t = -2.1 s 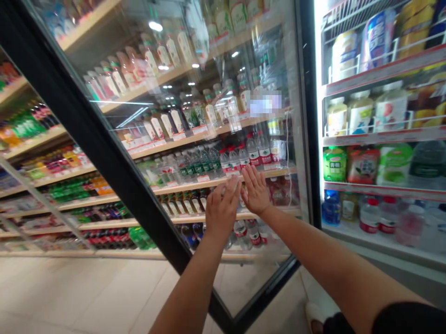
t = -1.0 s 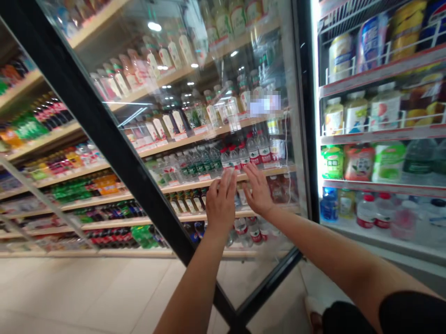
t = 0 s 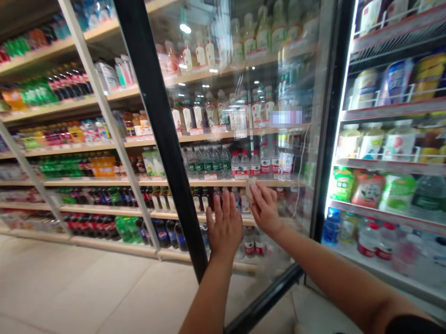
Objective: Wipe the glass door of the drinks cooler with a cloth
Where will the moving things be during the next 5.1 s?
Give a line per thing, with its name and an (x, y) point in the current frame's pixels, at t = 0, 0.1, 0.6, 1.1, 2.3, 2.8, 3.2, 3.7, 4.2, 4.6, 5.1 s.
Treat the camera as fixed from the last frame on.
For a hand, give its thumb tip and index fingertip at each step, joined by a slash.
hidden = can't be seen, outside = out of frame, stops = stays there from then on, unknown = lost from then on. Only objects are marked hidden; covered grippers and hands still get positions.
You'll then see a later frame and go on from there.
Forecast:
small white cloth: (250, 189) (246, 186) (248, 181) (250, 167) (277, 167) (264, 161) (248, 166) (274, 154) (298, 166) (293, 162) (284, 155)
right hand: (255, 196)/(252, 180) (252, 195)/(250, 179) (250, 197)/(250, 179) (254, 186)/(249, 171) (276, 177)/(276, 163) (267, 177)/(262, 162) (256, 183)/(247, 169) (276, 171)/(273, 156) (296, 175)/(299, 162) unknown

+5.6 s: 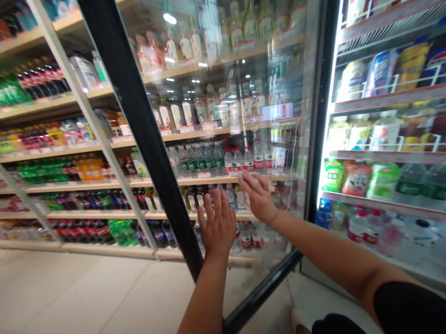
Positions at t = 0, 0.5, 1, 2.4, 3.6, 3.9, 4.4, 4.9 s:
small white cloth: (246, 179) (238, 190) (243, 170) (306, 164) (254, 189) (240, 174) (249, 188) (250, 177)
right hand: (251, 183)/(242, 170) (237, 195)/(224, 186) (248, 181)/(237, 169) (301, 172)/(302, 161) (247, 198)/(234, 194) (242, 185)/(230, 174) (239, 196)/(225, 191) (240, 183)/(228, 174)

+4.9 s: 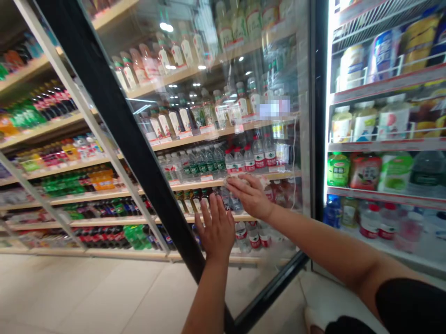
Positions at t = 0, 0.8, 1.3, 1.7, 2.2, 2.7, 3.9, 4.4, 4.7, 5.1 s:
small white cloth: (245, 180) (247, 180) (250, 189) (241, 183) (246, 192) (240, 181) (274, 177) (299, 174) (295, 147) (269, 148)
right hand: (236, 187)/(222, 179) (238, 191)/(225, 184) (246, 194)/(232, 187) (243, 190)/(230, 181) (239, 197)/(225, 188) (244, 188)/(230, 181) (273, 182)/(265, 169) (295, 173)/(296, 163) (290, 158)/(290, 145) (269, 166)/(263, 151)

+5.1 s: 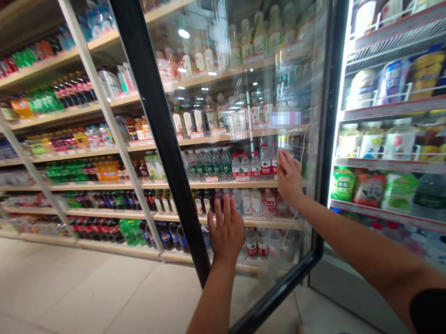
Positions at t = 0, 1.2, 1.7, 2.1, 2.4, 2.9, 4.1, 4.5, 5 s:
small white cloth: (283, 155) (246, 159) (239, 155) (247, 160) (255, 193) (276, 184) (320, 176) (283, 165) (259, 199)
right hand: (281, 172)/(277, 157) (252, 183)/(242, 169) (245, 176)/(236, 160) (253, 176)/(243, 163) (254, 198)/(243, 188) (276, 191)/(267, 182) (316, 174)/(317, 165) (286, 170)/(280, 156) (250, 208)/(236, 204)

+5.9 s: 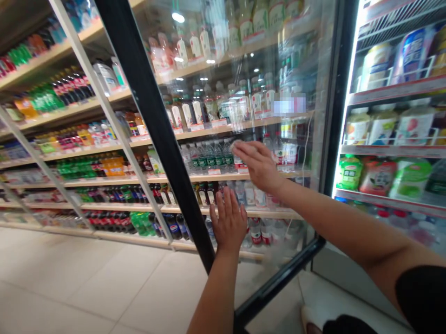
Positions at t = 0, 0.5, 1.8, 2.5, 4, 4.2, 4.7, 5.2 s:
small white cloth: (236, 148) (248, 145) (230, 180) (249, 207) (228, 189) (252, 209) (253, 215) (254, 199)
left hand: (241, 207)/(233, 192) (241, 206)/(233, 192) (238, 200)/(242, 183) (251, 215)/(259, 198) (240, 207)/(245, 191) (250, 216)/(258, 202) (252, 223)/(260, 208) (253, 213)/(264, 198)
right hand: (247, 164)/(229, 155) (256, 166)/(243, 154) (274, 187)/(277, 172) stops

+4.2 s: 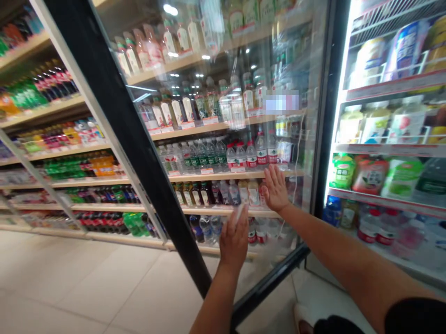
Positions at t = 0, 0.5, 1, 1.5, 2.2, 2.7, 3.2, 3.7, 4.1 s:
small white cloth: (239, 212) (240, 218) (241, 202) (233, 190) (252, 208) (252, 209) (256, 212) (255, 191) (239, 197)
left hand: (238, 220)/(245, 205) (240, 226)/(248, 211) (241, 217)/(251, 201) (237, 209)/(244, 193) (248, 216)/(258, 201) (251, 219)/(260, 205) (255, 226)/(264, 212) (243, 228)/(237, 208) (232, 214)/(222, 200)

